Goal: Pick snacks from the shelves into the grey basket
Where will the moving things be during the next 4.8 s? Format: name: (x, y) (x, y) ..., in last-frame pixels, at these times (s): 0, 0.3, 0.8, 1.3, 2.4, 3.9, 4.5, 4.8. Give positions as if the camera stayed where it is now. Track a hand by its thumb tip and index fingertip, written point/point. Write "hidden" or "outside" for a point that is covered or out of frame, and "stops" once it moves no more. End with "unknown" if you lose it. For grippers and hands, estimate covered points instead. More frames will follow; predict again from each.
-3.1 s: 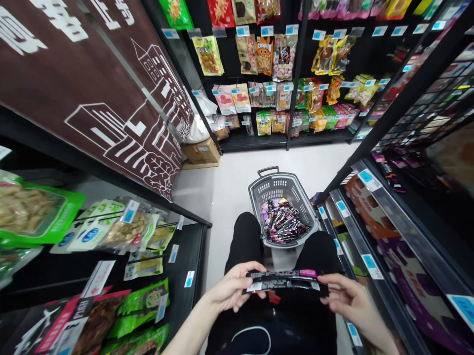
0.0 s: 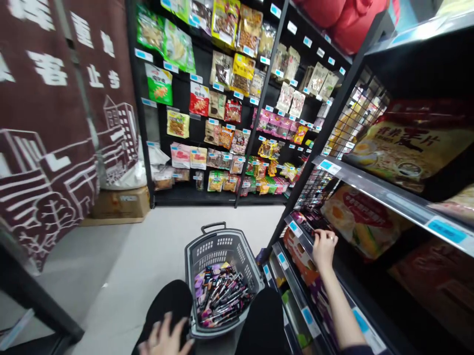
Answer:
bunch of black and purple snack sticks: (306, 226) (243, 300) (231, 327) (233, 340) (233, 343) (235, 336) (233, 338) (236, 340)
left hand: (194, 326)/(184, 318) (218, 288)/(229, 282) (221, 332)/(222, 321) (223, 351)/(227, 338) outside/(228, 354) (225, 348)/(225, 329) (234, 345)/(229, 353) outside/(237, 348)
right hand: (316, 234)/(315, 232) (267, 310)/(255, 309) (245, 327)/(246, 318) (243, 338)/(246, 334) (242, 336)/(249, 323) (255, 313)/(255, 310) (243, 321)/(246, 313) (251, 316)/(250, 314)

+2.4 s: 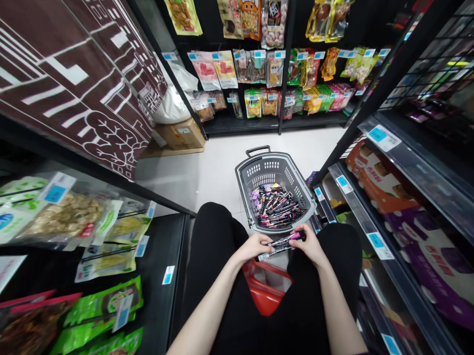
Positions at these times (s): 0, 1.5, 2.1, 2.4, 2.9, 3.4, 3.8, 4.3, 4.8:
bunch of black and purple snack sticks: (281, 244) (283, 239) (282, 240) (284, 242) (288, 234) (281, 225) (282, 227) (285, 203) hidden
left hand: (277, 252)/(278, 250) (274, 246)/(273, 232) (282, 246)/(278, 248) (283, 256)/(286, 247) (272, 242)/(272, 227) (263, 224)/(264, 222) (260, 223)/(261, 226) (262, 221)/(262, 222) (268, 231)/(270, 231)
right hand: (290, 241)/(297, 232) (303, 226)/(302, 222) (291, 229)/(293, 222) (299, 227)/(298, 224) (309, 227)/(308, 225) (305, 224)/(304, 226) (304, 222)/(306, 230) (300, 192)/(301, 199) outside

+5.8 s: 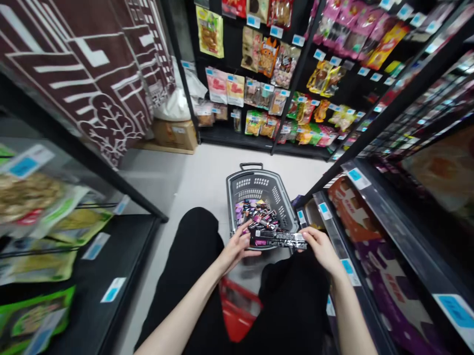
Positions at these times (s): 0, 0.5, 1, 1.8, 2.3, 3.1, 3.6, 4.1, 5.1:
bunch of black and purple snack sticks: (277, 240) (266, 246) (267, 248) (270, 251) (274, 255) (274, 254) (272, 252) (270, 246) (266, 270)
left hand: (250, 240)/(252, 220) (258, 247)/(257, 239) (259, 252)/(256, 243) (257, 245)/(256, 248) (261, 259)/(261, 254) (260, 247)/(259, 250) (259, 246)/(258, 245) (250, 236)/(252, 233) (270, 285)/(273, 269)
right hand: (302, 232)/(297, 235) (283, 251)/(284, 244) (286, 249)/(284, 246) (287, 246)/(288, 246) (293, 245)/(294, 245) (293, 246)/(292, 244) (286, 249)/(287, 247) (289, 242)/(289, 238) (276, 247)/(277, 245)

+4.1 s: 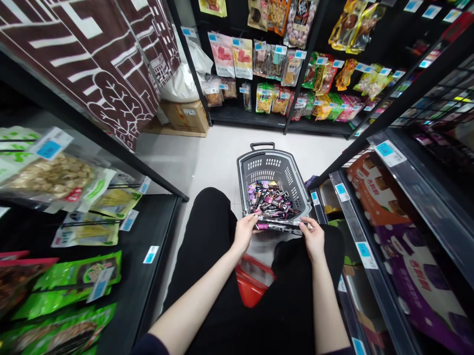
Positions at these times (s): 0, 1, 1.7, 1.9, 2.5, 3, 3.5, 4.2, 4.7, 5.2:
bunch of black and purple snack sticks: (279, 226) (275, 248) (280, 231) (276, 221) (280, 223) hidden hidden hidden hidden hidden
bunch of black and purple snack sticks: hidden hidden hidden hidden hidden hidden (441, 144) (334, 195) (273, 224) (274, 226)
left hand: (259, 215)/(261, 212) (279, 262)/(283, 247) (265, 224)/(272, 221) (253, 209)/(263, 214) (259, 220)/(254, 227) (253, 211)/(251, 211) (261, 214)/(258, 214) (265, 217)/(263, 210) (265, 223)/(263, 216) (264, 224)/(261, 224)
right hand: (300, 223)/(300, 218) (285, 227)/(287, 224) (300, 224)/(298, 224) (304, 221)/(297, 225) (307, 220)/(306, 231) (295, 211)/(294, 216) (460, 159)/(472, 156) unknown

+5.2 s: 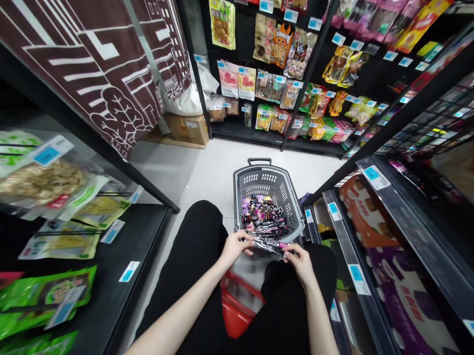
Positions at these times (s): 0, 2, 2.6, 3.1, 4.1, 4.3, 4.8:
bunch of black and purple snack sticks: hidden hidden hidden hidden (296, 231) (271, 242) (266, 242)
left hand: (257, 242)/(254, 242) (255, 234)/(255, 236) (255, 243)/(255, 241) (247, 259)/(250, 254) (251, 229)/(255, 218) (251, 235)/(251, 214) (259, 245)/(257, 239)

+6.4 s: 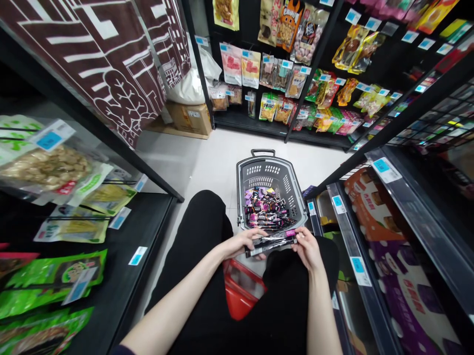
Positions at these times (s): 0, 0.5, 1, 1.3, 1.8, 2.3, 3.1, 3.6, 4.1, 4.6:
bunch of black and purple snack sticks: (273, 242) (265, 252) (277, 245) (276, 244) (274, 224) (275, 230) hidden hidden hidden hidden
bunch of black and purple snack sticks: hidden hidden hidden hidden hidden hidden hidden (443, 172) (425, 181) (271, 236)
left hand: (258, 249)/(268, 238) (271, 251)/(270, 254) (265, 264)/(279, 245) (263, 263)/(278, 239) (258, 225)/(260, 221) (253, 221)/(250, 231) (257, 226)/(255, 225) (261, 227)/(258, 228) (261, 227)/(263, 227) (261, 231)/(261, 225)
right hand: (295, 235)/(296, 232) (277, 239)/(282, 225) (296, 231)/(300, 226) (296, 232)/(299, 229) (295, 232)/(295, 229) (298, 228)/(299, 238) (309, 205)/(308, 202) (454, 188)/(461, 182) (449, 194)/(437, 187) (289, 239)/(289, 231)

